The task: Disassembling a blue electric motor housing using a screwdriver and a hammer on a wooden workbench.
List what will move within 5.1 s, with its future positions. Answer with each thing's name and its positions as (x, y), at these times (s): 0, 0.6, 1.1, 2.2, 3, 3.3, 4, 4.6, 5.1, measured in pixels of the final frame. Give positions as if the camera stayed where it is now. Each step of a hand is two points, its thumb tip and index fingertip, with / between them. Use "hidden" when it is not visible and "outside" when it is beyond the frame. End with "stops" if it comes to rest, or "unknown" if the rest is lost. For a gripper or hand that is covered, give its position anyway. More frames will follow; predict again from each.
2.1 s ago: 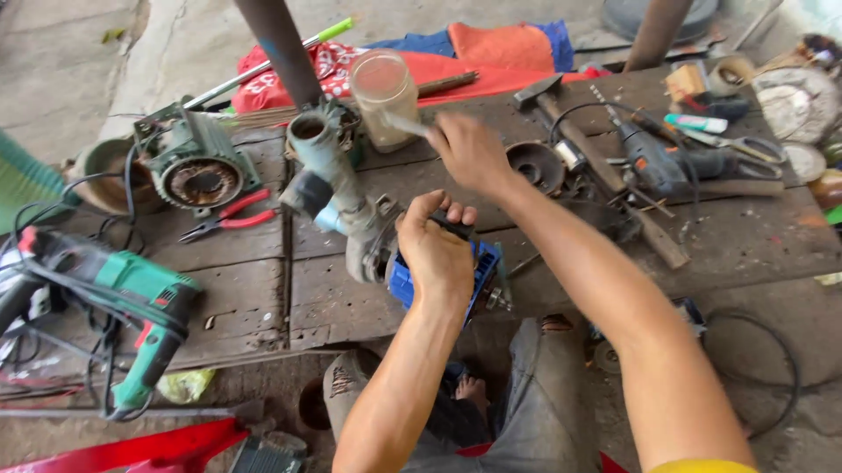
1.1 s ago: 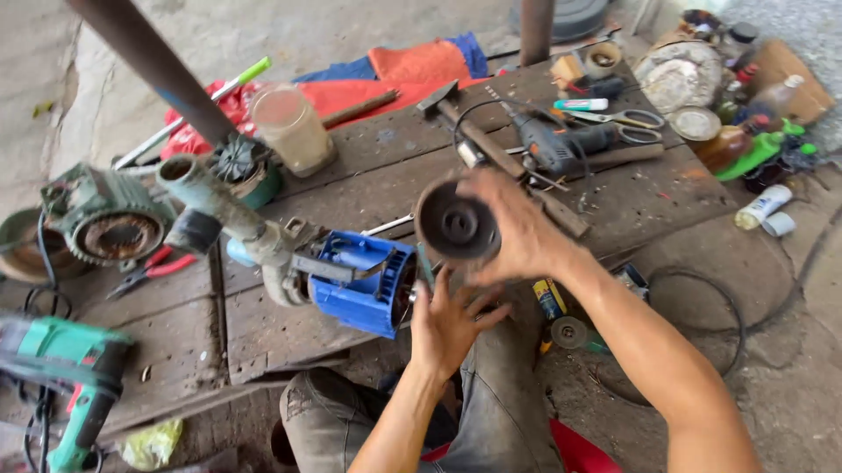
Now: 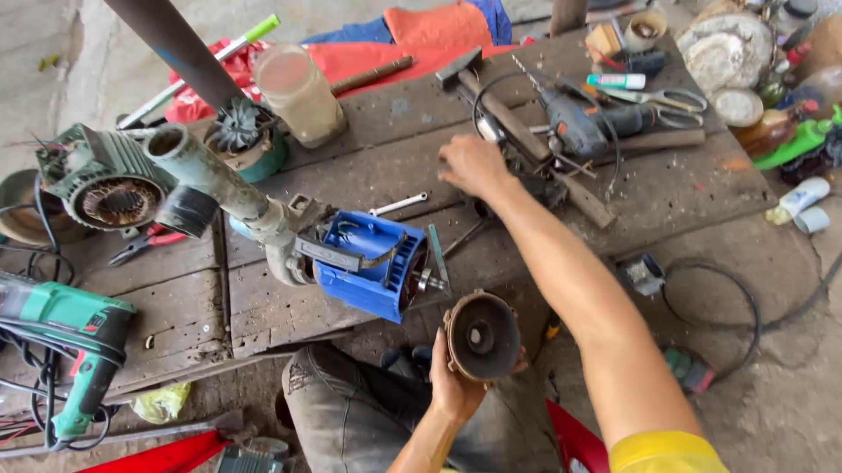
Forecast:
round rusty motor end cover: (482, 336) (556, 301) (591, 334) (661, 310) (628, 341) (608, 333) (602, 329) (550, 328) (485, 324)
dark dirty rag: (526, 187) (655, 195) (598, 326) (674, 308) (676, 350) (631, 354) (663, 302) (614, 207) (543, 202)
left hand: (442, 327)/(490, 308) (508, 273)/(535, 243) (573, 308)/(585, 279) (617, 318)/(621, 252) (593, 282)/(617, 315) (570, 286)/(585, 285) (578, 287)/(597, 277) (528, 369)/(585, 303) (472, 321)/(572, 244)
right hand: (436, 174)/(447, 162) (667, 215)/(687, 209) (568, 362)/(560, 358) (619, 341)/(597, 346) (626, 332)/(623, 326) (601, 347)/(605, 357) (617, 339)/(613, 339) (589, 240)/(605, 187) (457, 340)/(487, 267)

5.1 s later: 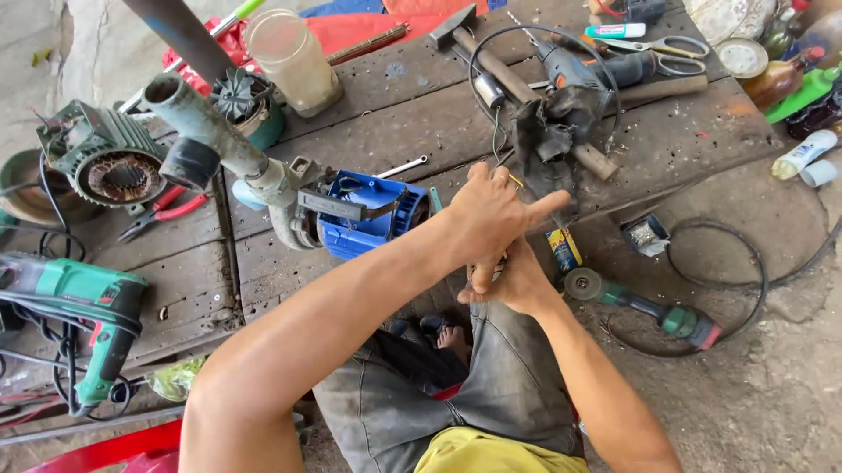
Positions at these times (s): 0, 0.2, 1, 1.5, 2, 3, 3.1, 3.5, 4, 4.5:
blue electric pump motor with pipe: (349, 210) (349, 210) (367, 221) (368, 224) (360, 217) (352, 220) (353, 223) (348, 219) (344, 216) (338, 208)
round rusty motor end cover: (487, 271) (484, 258) (435, 234) (429, 234) stops
wooden-handled hammer: (507, 76) (507, 76) (507, 76) (507, 76) (507, 76) (484, 63) (484, 64) (474, 48) outside (463, 288)
left hand: (475, 273)/(571, 189) (534, 278)/(569, 159) (408, 215)/(391, 162) (398, 238)/(398, 182) (401, 263)/(422, 189) (429, 280)/(428, 206) (429, 282)/(428, 208) (420, 269)/(426, 207) (415, 269)/(426, 202) (412, 260)/(417, 216)
right hand: (461, 294)/(489, 223) (452, 281)/(475, 230) (400, 284)/(460, 197) (397, 288)/(449, 195) (398, 286)/(435, 196) (476, 42)/(488, 40) (475, 34)/(496, 44) (471, 61)/(480, 45) outside (455, 290)/(458, 283)

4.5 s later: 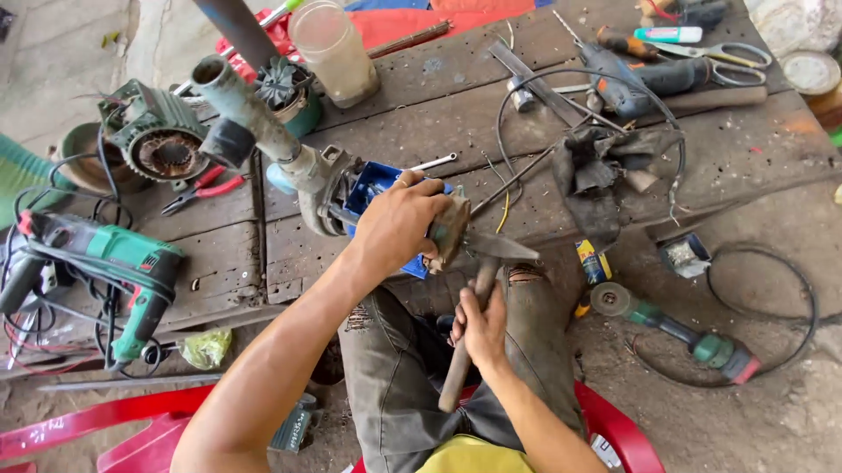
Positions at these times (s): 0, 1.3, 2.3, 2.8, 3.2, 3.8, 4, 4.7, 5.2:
blue electric pump motor with pipe: (366, 197) (368, 196) (367, 191) (368, 188) (366, 186) (366, 190) (364, 190) (385, 179) (382, 182)
wooden-handled hammer: (482, 289) (483, 291) (503, 274) (505, 213) (491, 205) (485, 272) (494, 278) (499, 264) (540, 199)
right hand: (473, 290)/(476, 283) (468, 290)/(473, 281) (481, 278)/(486, 267) (496, 233)/(501, 223) (500, 231)/(502, 211) (465, 281)/(472, 266) (467, 284)/(474, 272) (478, 262)/(486, 254) (462, 227)/(468, 226)

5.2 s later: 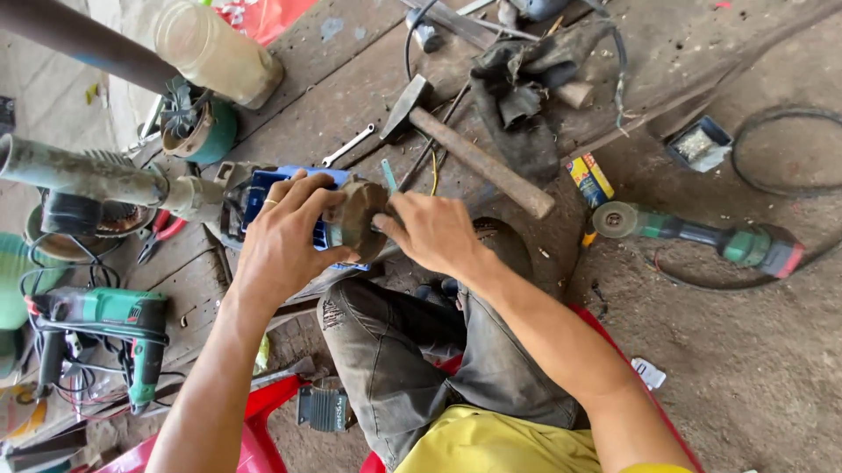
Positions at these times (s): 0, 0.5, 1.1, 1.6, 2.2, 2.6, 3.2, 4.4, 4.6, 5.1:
blue electric pump motor with pipe: (263, 200) (274, 194) (273, 198) (257, 206) (312, 199) (343, 183) (317, 178) (343, 212) (356, 208) (292, 219)
round rusty motor end cover: (358, 221) (363, 223) (353, 223) (353, 225) (449, 234) (469, 235) (461, 232) (388, 228) (397, 222) (387, 228)
left hand: (352, 257)/(341, 198) (354, 262)/(343, 200) (357, 236)/(339, 181) (347, 225)/(334, 176) (335, 215)/(330, 174) (346, 207)/(334, 173) (340, 201)/(334, 167) (144, 303)/(165, 277) (140, 277)/(150, 253) (184, 202)/(230, 200)
right hand: (380, 214)/(394, 207) (362, 277)/(380, 189) (351, 275)/(361, 179) (353, 272)/(360, 182) (458, 276)/(454, 189) (504, 271)/(457, 195) (476, 276)/(445, 192) (382, 273)/(391, 190) (390, 270)/(397, 188) (377, 276)/(384, 192)

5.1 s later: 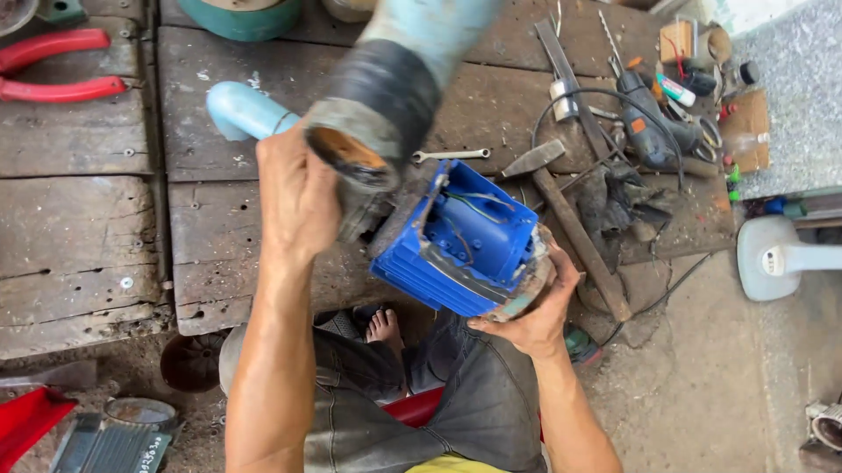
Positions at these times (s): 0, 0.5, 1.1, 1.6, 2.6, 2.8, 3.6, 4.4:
blue electric pump motor with pipe: (441, 230) (449, 227) (458, 229) (452, 227) (491, 225) (488, 216) (486, 213) (476, 206)
round rusty motor end cover: (529, 286) (518, 279) (512, 274) (510, 272) (516, 277) (516, 271) (522, 271) (517, 266)
left hand: (322, 127)/(362, 157) (352, 109)/(378, 161) (356, 109)/(382, 163) (362, 113)/(382, 133) (524, 261)/(507, 268) (525, 261)/(504, 266) (528, 262)/(493, 264) (516, 275)/(490, 259)
right hand: (467, 325)/(551, 251) (463, 327)/(541, 236) (463, 326)/(532, 230) (471, 325)/(529, 218) (517, 273)/(509, 308) (515, 274)/(507, 310) (480, 328)/(539, 236) (530, 293)/(513, 273)

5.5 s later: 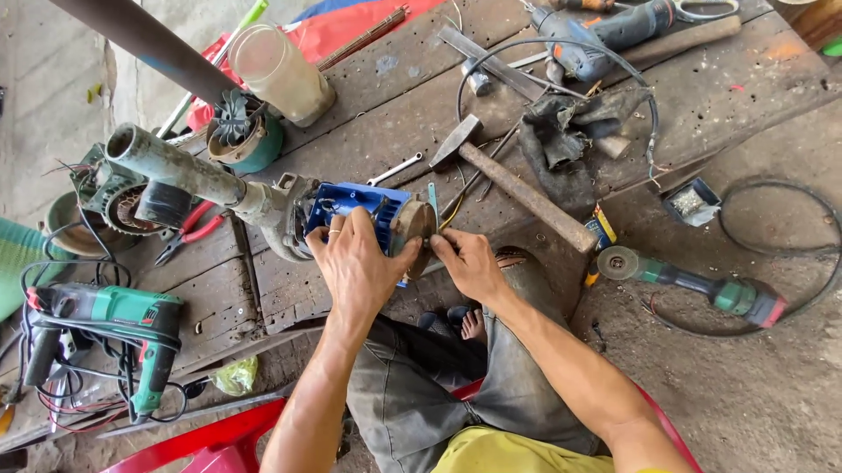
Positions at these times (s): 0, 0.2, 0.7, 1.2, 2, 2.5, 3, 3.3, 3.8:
right hand: (435, 232)/(445, 264) (432, 232)/(443, 259) (434, 237)/(443, 261) (431, 245)/(441, 257) (431, 241)/(439, 253) (429, 241)/(443, 260) (435, 236)/(442, 262) (433, 239)/(440, 263) (427, 252)/(433, 240)

